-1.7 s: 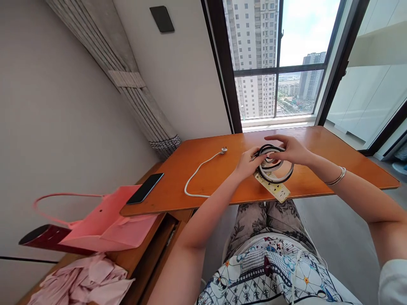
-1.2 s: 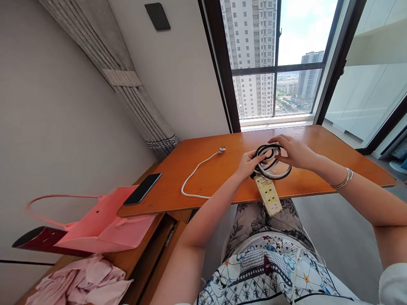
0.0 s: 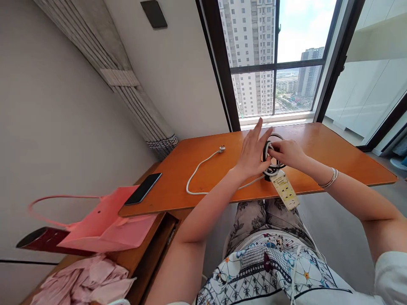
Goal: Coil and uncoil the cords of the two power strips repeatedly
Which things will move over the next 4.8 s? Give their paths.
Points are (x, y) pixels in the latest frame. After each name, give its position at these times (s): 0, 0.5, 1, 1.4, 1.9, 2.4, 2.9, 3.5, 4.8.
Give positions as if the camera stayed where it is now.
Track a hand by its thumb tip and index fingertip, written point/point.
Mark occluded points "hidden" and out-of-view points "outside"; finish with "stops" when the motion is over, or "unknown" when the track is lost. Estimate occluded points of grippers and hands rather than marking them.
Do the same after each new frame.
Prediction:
cream power strip with black cord: (284, 188) (289, 183) (290, 184) (290, 185) (283, 179) (294, 180) (280, 173) (264, 168) (234, 168)
white power strip with white cord: (273, 159) (271, 157) (269, 156) (271, 155) (270, 154) (274, 151) (256, 158) (248, 161) (220, 171)
left hand: (273, 157)/(273, 131) (273, 151)/(275, 134) (271, 152)/(265, 143) (273, 154)/(263, 143) (266, 147)/(262, 139) (273, 143)/(265, 139) (260, 130)/(252, 129) (223, 146)/(218, 145) (237, 169)/(230, 154)
right hand: (268, 149)/(275, 157) (269, 143)/(277, 152) (271, 143)/(275, 152) (270, 139)/(272, 146) (262, 139)/(272, 145) (284, 107)/(286, 128) (278, 168)/(270, 142) (260, 161)/(259, 163) (231, 158)/(233, 160)

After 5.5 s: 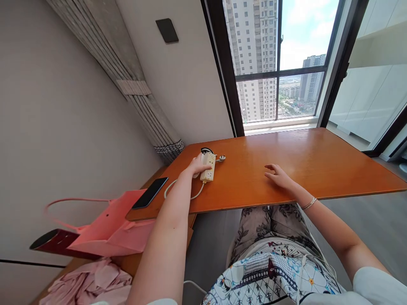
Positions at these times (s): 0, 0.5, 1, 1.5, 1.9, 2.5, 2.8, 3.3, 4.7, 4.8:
cream power strip with black cord: (215, 169) (200, 166) stops
white power strip with white cord: (200, 173) (185, 171) stops
right hand: (264, 174)/(263, 168) (282, 181)/(281, 172) (285, 180)/(287, 171) (284, 181)/(286, 174) stops

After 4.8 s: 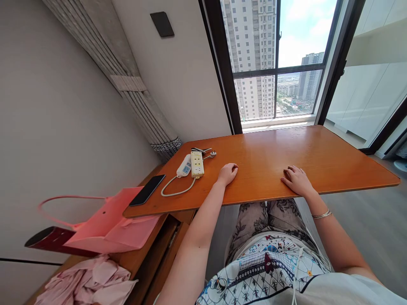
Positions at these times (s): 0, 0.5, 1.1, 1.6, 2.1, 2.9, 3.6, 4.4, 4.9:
cream power strip with black cord: (197, 164) (197, 164) (197, 164) (197, 164) (197, 163) (199, 161) (245, 163) (249, 171) (230, 178)
white power strip with white cord: (184, 166) (184, 166) (184, 166) (184, 166) (187, 160) (192, 157) (243, 151) (253, 161) (245, 165)
left hand: (236, 168)/(238, 168) (236, 168)/(238, 168) (232, 164)/(233, 160) (201, 162)/(182, 156) (206, 165)/(186, 159) (206, 167)/(191, 161) (241, 174)/(240, 158) (243, 179)/(249, 162) (270, 170)/(270, 168)
right hand: (282, 177)/(284, 171) (282, 177)/(284, 171) (282, 177)/(284, 171) (282, 177)/(283, 171) (282, 178)/(283, 171) (282, 178)/(283, 171) (282, 176)/(283, 167) (283, 162)/(283, 157) (279, 164)/(275, 163)

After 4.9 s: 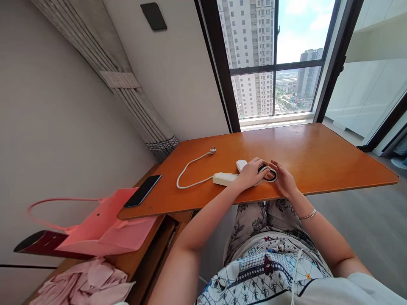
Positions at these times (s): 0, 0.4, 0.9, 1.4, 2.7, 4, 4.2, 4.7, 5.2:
white power strip with white cord: (242, 166) (245, 164) (249, 160) (249, 161) (247, 158) (249, 157) (248, 155) (242, 147) (242, 146)
left hand: (269, 170)/(269, 167) (264, 164)/(261, 161) (265, 166)/(265, 163) (269, 177)/(267, 162) (260, 154)/(261, 157) (250, 167)/(252, 165) (248, 162)/(249, 161) (232, 147)/(233, 148) (229, 153)/(230, 154)
right hand: (277, 164)/(273, 162) (272, 166)/(263, 167) (267, 168)/(264, 169) (266, 166)/(266, 171) (260, 177)/(263, 163) (299, 161)/(293, 161) (293, 167)/(289, 167) (309, 155)/(307, 160) (311, 156)/(304, 162)

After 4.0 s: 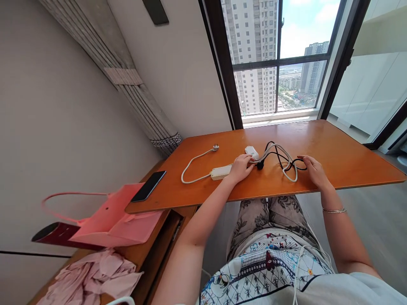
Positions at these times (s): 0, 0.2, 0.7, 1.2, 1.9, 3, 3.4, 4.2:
white power strip with white cord: (252, 153) (251, 152) (245, 144) stops
left hand: (253, 164)/(254, 162) (251, 158)/(252, 158) (234, 144)/(235, 144) (232, 149)/(233, 150) (264, 159)/(258, 144) (252, 147)/(257, 149) (262, 147)/(266, 147) (272, 166)/(274, 167)
right hand: (302, 158)/(296, 158) (296, 165)/(292, 165) (313, 152)/(310, 157) (315, 153)/(308, 159) (290, 170)/(284, 165) (296, 158)/(298, 149) (296, 159)/(296, 149) (303, 154)/(304, 149)

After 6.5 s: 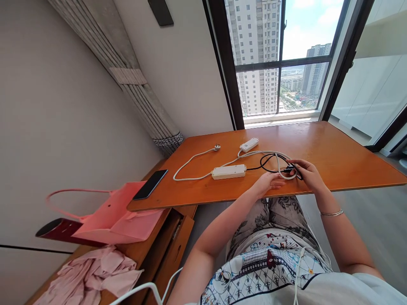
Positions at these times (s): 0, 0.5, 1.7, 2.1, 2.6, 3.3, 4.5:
cream power strip with black cord: (229, 171) (229, 172) (228, 171) (229, 172) (229, 172) (230, 172) (266, 117)
left hand: (280, 173)/(280, 173) (269, 168)/(280, 163) (269, 185)/(270, 182) (270, 184)/(271, 184) (265, 185)/(265, 188) (266, 188)/(263, 186) (261, 170)/(259, 171)
right hand: (292, 166)/(287, 162) (294, 166)/(291, 162) (296, 169)/(290, 163) (296, 170)/(295, 165) (303, 170)/(299, 167) (255, 171)/(253, 170) (302, 97)/(301, 107)

